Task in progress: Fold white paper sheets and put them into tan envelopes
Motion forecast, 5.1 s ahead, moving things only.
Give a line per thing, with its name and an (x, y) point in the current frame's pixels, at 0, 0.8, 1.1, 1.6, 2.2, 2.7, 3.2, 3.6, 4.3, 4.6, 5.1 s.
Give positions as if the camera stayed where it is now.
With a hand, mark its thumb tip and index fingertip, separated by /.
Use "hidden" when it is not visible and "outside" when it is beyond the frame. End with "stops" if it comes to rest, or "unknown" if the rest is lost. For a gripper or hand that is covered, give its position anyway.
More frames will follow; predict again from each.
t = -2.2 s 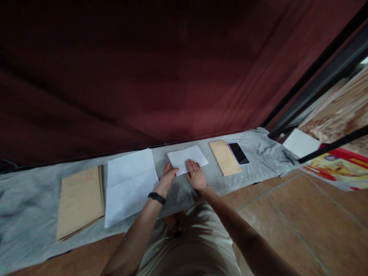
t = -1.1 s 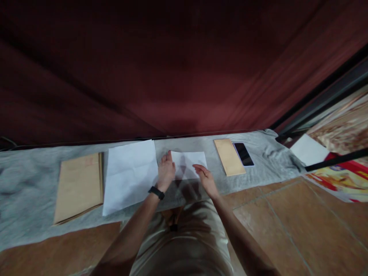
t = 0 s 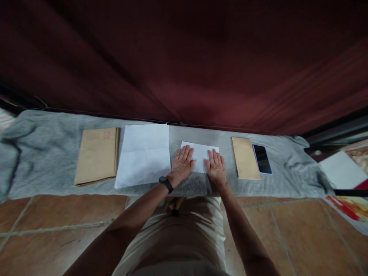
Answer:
left hand: (193, 162)/(193, 150) (195, 156)/(195, 145) (193, 157)/(195, 146) (193, 156)/(194, 145) (200, 160)/(200, 149) (197, 158)/(196, 147) (194, 158)/(195, 148) (194, 159)/(195, 148) (193, 161)/(192, 150) (190, 163)/(190, 151) (199, 162)/(202, 152)
right hand: (206, 162)/(209, 152) (210, 161)/(213, 152) (194, 156)/(194, 147) (202, 157)/(204, 148) (212, 159)/(215, 151) (212, 160)/(215, 151) (197, 158)/(197, 150) (199, 160)/(201, 151) (212, 163)/(216, 154) (218, 165)/(222, 156) (200, 159)/(201, 151)

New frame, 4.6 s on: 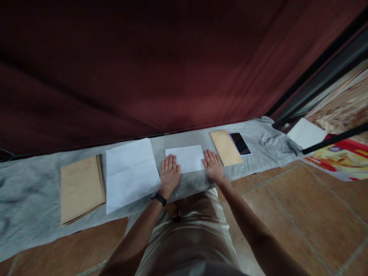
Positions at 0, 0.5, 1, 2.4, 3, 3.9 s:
folded white paper sheet: (185, 159) (185, 159) (184, 159) (185, 166) (186, 167) (186, 161)
left hand: (177, 167)/(175, 157) (186, 164)/(186, 154) (180, 165)/(177, 155) (172, 174)/(177, 166) (179, 187)/(185, 179) (175, 166)/(174, 168)
right hand: (203, 161)/(205, 152) (186, 161)/(186, 153) (200, 159)/(202, 151) (194, 187)/(186, 183) (200, 185)/(193, 179) (199, 165)/(198, 167)

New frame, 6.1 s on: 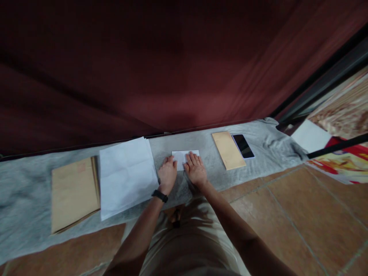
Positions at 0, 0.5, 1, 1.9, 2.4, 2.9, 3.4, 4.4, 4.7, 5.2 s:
left hand: (175, 162)/(173, 158) (190, 163)/(187, 153) (184, 166)/(178, 156) (183, 167)/(180, 156) (185, 164)/(182, 154) (177, 169)/(173, 158) (179, 166)/(174, 154) (177, 162)/(177, 150) (176, 164)/(175, 152) (194, 167)/(190, 156)
right hand: (185, 165)/(187, 155) (189, 166)/(187, 155) (195, 162)/(195, 153) (190, 166)/(190, 156) (191, 165)/(191, 156) (198, 164)/(199, 155) (192, 169)/(192, 158) (196, 170)/(191, 169) (188, 169)/(187, 160) (191, 171)/(188, 159)

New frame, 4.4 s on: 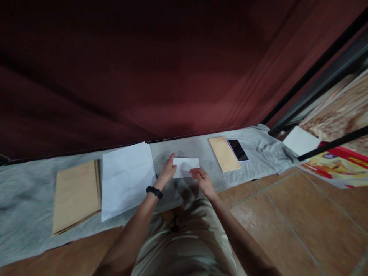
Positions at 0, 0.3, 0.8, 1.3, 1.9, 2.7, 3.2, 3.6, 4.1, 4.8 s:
left hand: (176, 166)/(175, 154) (175, 167)/(174, 156) (191, 170)/(188, 160) (183, 173)/(179, 163) (181, 175)/(178, 164) unknown
right hand: (194, 172)/(189, 172) (186, 172)/(186, 164) (189, 174)/(186, 162) (195, 170)/(195, 161) (185, 172)/(184, 163) (191, 170)/(192, 160) (191, 170)/(191, 161) (192, 169)/(192, 161) (186, 172)/(185, 163) (198, 171)/(198, 162)

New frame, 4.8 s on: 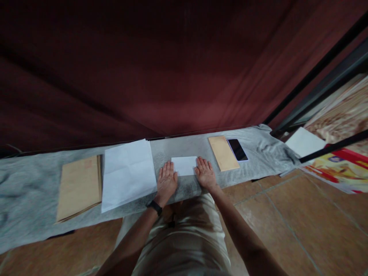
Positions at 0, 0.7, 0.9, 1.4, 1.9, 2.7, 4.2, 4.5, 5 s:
left hand: (175, 174)/(172, 164) (179, 173)/(179, 161) (182, 172)/(180, 161) (175, 173)/(174, 164) unknown
right hand: (196, 169)/(197, 160) (190, 168)/(191, 159) (185, 170)/(185, 162) (192, 170)/(194, 160) (190, 172)/(191, 162) (200, 166)/(201, 163) (186, 170)/(186, 161) (191, 169)/(192, 160) (194, 169)/(194, 160)

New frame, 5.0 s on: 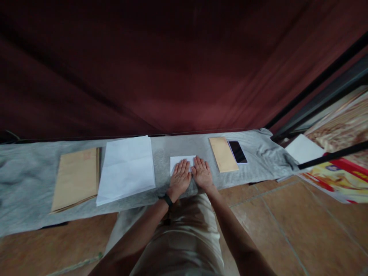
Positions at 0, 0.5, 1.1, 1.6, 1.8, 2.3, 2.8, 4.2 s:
left hand: (189, 173)/(190, 163) (186, 176)/(186, 165) (184, 172)/(184, 162) (179, 169)/(176, 159) (179, 169)/(175, 159) (179, 169)/(175, 158) (179, 168)/(175, 158) (181, 167)/(181, 158)
right hand: (193, 168)/(194, 159) (185, 167)/(185, 159) (187, 167)/(188, 159) (188, 167)/(190, 158) (192, 167)/(195, 158) (196, 165)/(197, 160) (199, 161)/(196, 162) (184, 171)/(182, 162)

